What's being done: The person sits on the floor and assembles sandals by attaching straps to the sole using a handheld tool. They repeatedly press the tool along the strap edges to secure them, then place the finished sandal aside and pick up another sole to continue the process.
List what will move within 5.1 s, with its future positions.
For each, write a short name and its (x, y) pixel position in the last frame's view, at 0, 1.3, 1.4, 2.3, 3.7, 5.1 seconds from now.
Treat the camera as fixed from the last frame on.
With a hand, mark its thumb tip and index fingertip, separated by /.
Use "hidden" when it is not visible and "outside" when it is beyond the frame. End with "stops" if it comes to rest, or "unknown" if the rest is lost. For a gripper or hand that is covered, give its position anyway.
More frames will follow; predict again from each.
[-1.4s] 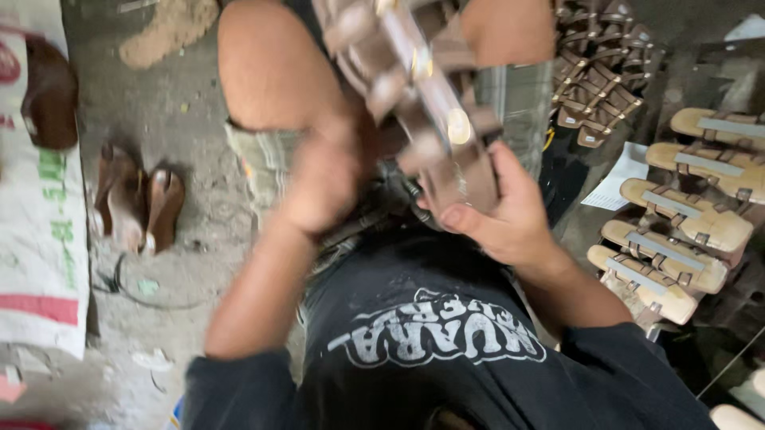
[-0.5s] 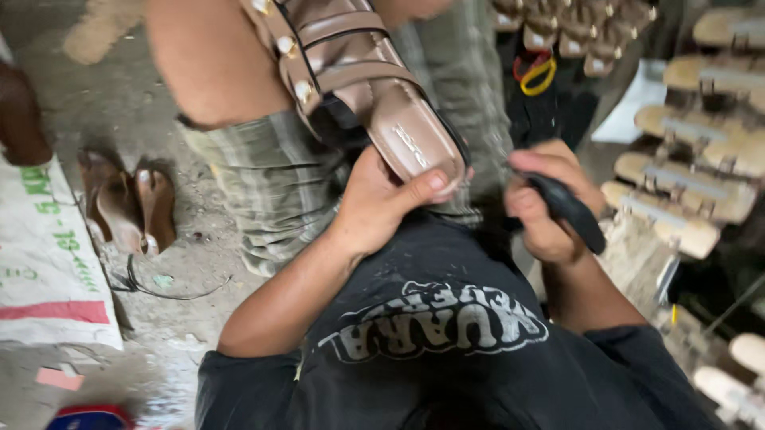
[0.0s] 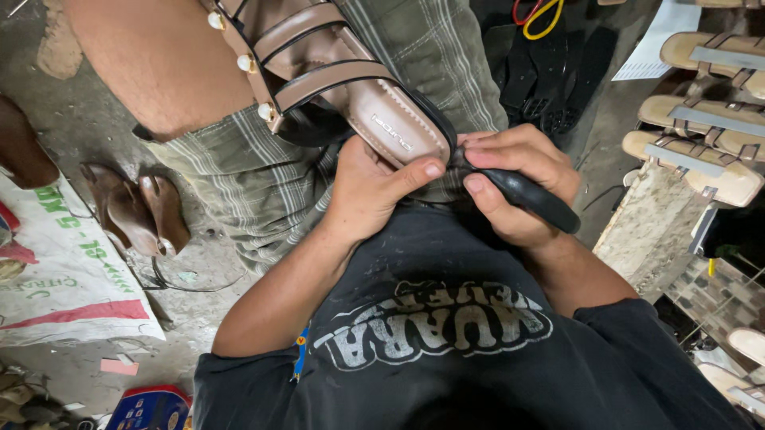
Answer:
brown strappy sandal with pearl studs: (335, 66) (334, 72) (339, 74) (355, 75) (350, 86) (303, 193)
black-handled hammer: (516, 191) (503, 159) (506, 157) (505, 143) (514, 144) (505, 180)
left hand: (436, 167)/(427, 138) (426, 172)/(414, 152) (428, 174)/(415, 152) (426, 159)/(423, 146) (415, 173)/(421, 160) (364, 234)/(306, 160)
right hand: (469, 177)/(474, 153) (450, 158)/(446, 139) (452, 159)/(447, 140) (446, 157)/(435, 136) (451, 168)/(439, 147) (436, 189)/(437, 143)

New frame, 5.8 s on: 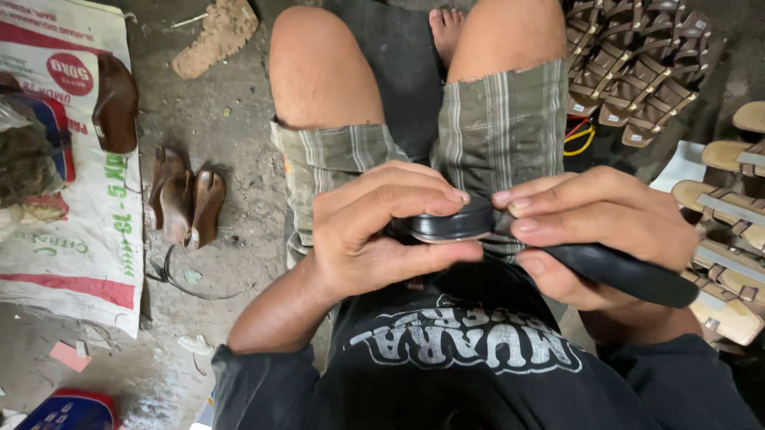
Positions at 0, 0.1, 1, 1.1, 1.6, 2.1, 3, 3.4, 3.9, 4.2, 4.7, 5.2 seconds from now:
brown strappy sandal with pearl studs: (445, 227) (432, 228) (409, 220) (408, 216) (393, 222) (384, 213) (367, 190) (375, 218) (380, 215) (374, 219) (561, 88) (461, 108)
black-handled hammer: (592, 260) (577, 263) (547, 250) (531, 226) (507, 236) (496, 221) (460, 174) (441, 182) (445, 172) (527, 203) (533, 213) (539, 223)
left hand: (471, 254)/(446, 200) (464, 236)/(439, 201) (434, 237)/(418, 196) (424, 214)/(413, 177) (420, 224)/(399, 192) (406, 219)/(380, 182) (373, 202)/(344, 140) (366, 223)/(336, 152) (374, 216)/(347, 136) (354, 208)/(296, 124) (398, 143)/(398, 118) (416, 148)/(426, 93)
right hand: (517, 250)/(524, 224) (501, 252)/(506, 223) (467, 241)/(468, 223) (459, 217)/(457, 192) (430, 224)/(430, 209) (426, 212)/(426, 196) (415, 195)/(409, 178) (402, 212)/(398, 199) (406, 209)/(393, 198) (505, 180)/(487, 153) (467, 190)/(495, 133) (478, 162)/(451, 143)

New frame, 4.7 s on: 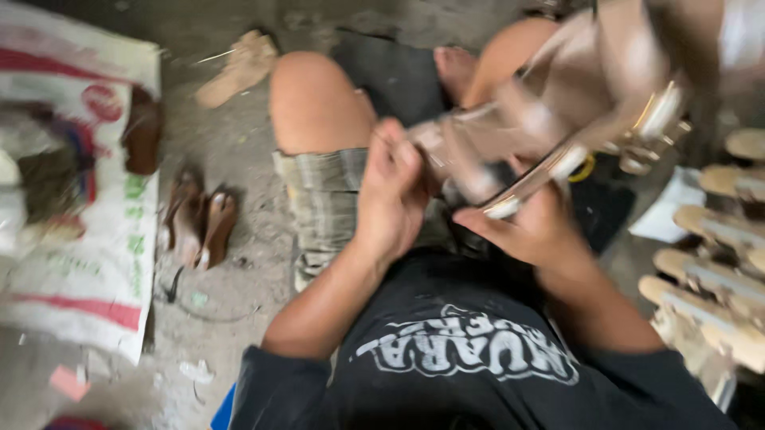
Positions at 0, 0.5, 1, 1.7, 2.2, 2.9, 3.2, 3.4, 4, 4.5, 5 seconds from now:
brown strappy sandal with pearl studs: (550, 113) (459, 132) (414, 164) (407, 179) (399, 212) (414, 222) (418, 222) (412, 217) (414, 222) (421, 222) (404, 213)
black-handled hammer: (529, 227) (536, 237) (536, 237) (536, 237) (533, 237) (488, 278) (490, 278) (489, 275) (489, 262) (500, 232) (495, 234)
left hand: (402, 164)/(402, 142) (418, 168)/(427, 119) (402, 159)/(409, 131) (435, 192)/(372, 92) (419, 220)/(373, 139) (429, 281)/(399, 162) (434, 286)/(409, 165) (427, 284)/(405, 172) (426, 275)/(427, 182) (433, 265)/(431, 189) (416, 251)/(375, 136)
right hand: (466, 207)/(491, 155) (476, 181)/(451, 164) (449, 203)/(432, 207) (434, 268)/(440, 206) (527, 247)/(520, 221) (465, 287)/(472, 278) (467, 292)/(470, 283) (467, 297)/(473, 286) (461, 287)/(465, 274) (472, 268)/(475, 254) (469, 260)/(472, 244)

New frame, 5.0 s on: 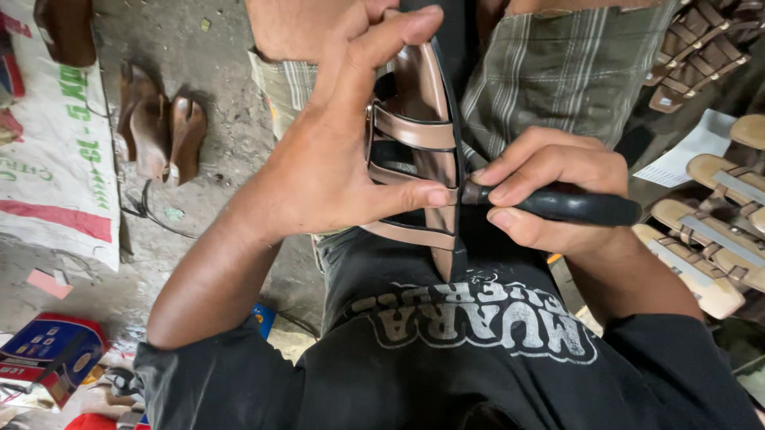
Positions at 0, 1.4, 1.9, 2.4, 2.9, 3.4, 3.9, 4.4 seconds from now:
brown strappy sandal with pearl studs: (428, 155) (477, 99) (481, 142) (474, 127) (488, 137) (494, 159) (494, 153) (429, 174)
black-handled hammer: (552, 202) (615, 147) (602, 206) (588, 179) (623, 200) (668, 203) (608, 211) (551, 245)
left hand: (434, 202)/(403, 39) (493, 130)/outside (499, 185)/(498, 59) (486, 176)/(486, 26) (511, 175)/(520, 70) (528, 192)/(542, 122) (499, 203)/(556, 85) (463, 251)/(501, 195)
right hand: (494, 216)/(501, 196) (544, 152)/(552, 131) (528, 194)/(541, 178) (532, 179)/(541, 166) (555, 194)/(566, 176) (577, 214)/(589, 192) (544, 210)/(549, 196) (499, 252)/(505, 242)

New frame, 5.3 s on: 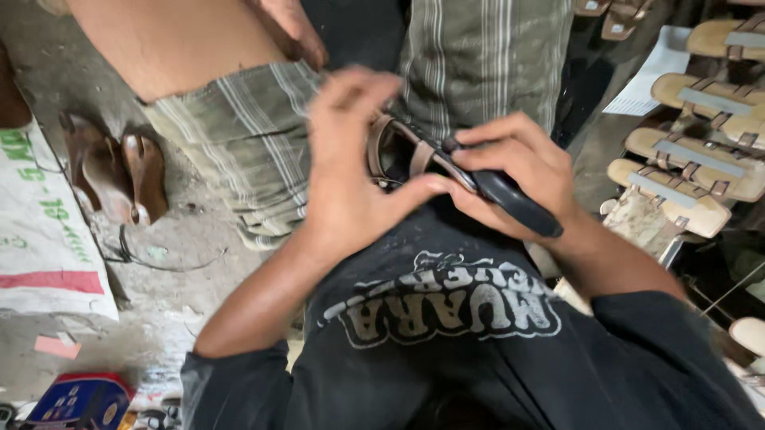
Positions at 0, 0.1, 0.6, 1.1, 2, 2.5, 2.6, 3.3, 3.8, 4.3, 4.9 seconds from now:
brown strappy sandal with pearl studs: (412, 149) (392, 123) (410, 151) (419, 165) (413, 163) (390, 163) (379, 169) (392, 176) (396, 175) (389, 172) (388, 170)
black-handled hammer: (502, 191) (502, 211) (521, 221) (530, 234) (511, 186) (526, 210) (522, 221) (519, 199) (514, 174) (507, 138) (506, 111)
left hand: (445, 187)/(384, 87) (426, 178)/(324, 56) (427, 231)/(407, 89) (440, 254)/(434, 109) (431, 205)/(419, 108) (366, 188)/(303, 50) (390, 215)/(307, 38) (411, 212)/(361, 79) (413, 198)/(372, 72) (384, 169)/(356, 65) (383, 136)/(362, 36)
right hand: (450, 189)/(466, 159) (442, 195)/(471, 172) (480, 237)/(484, 221) (485, 262)/(489, 243) (468, 208)/(470, 191) (490, 237)/(487, 220) (487, 247)/(484, 231) (463, 234)/(463, 217) (449, 210)/(450, 195) (435, 179)/(438, 163) (433, 140)/(435, 123)

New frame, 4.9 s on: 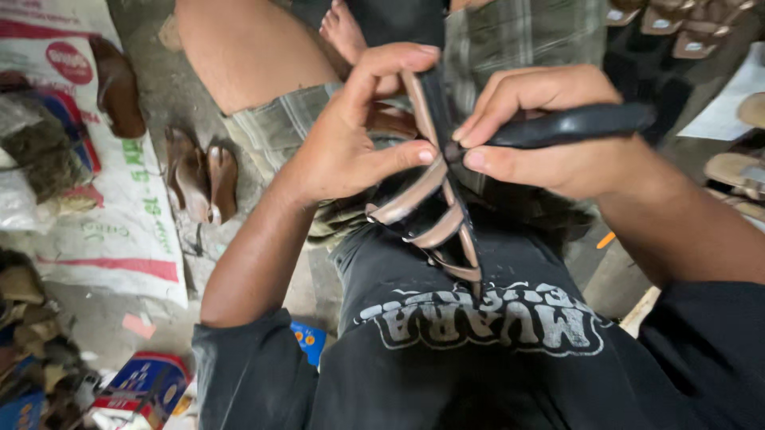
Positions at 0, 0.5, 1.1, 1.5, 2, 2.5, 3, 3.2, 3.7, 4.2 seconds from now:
brown strappy sandal with pearl studs: (433, 185) outside (449, 113) (431, 135) (478, 53) (463, 85) outside (445, 11) outside outside
black-handled hammer: (550, 129) (532, 168) (594, 171) stops
left hand: (430, 153)/(415, 62) (465, 149)/(422, 91) (401, 84)/(433, 3) (418, 81)/(435, 60) (422, 68)/(461, 19) (448, 78)/(465, 34) outside outside outside outside
right hand: (479, 158)/(481, 142) (515, 147)/(524, 53) (489, 148)/(461, 125) (471, 169)/(467, 173) (483, 119)/(500, 115) (488, 137)/(479, 129) (464, 141)/(454, 98) (462, 156)/(468, 117) outside outside

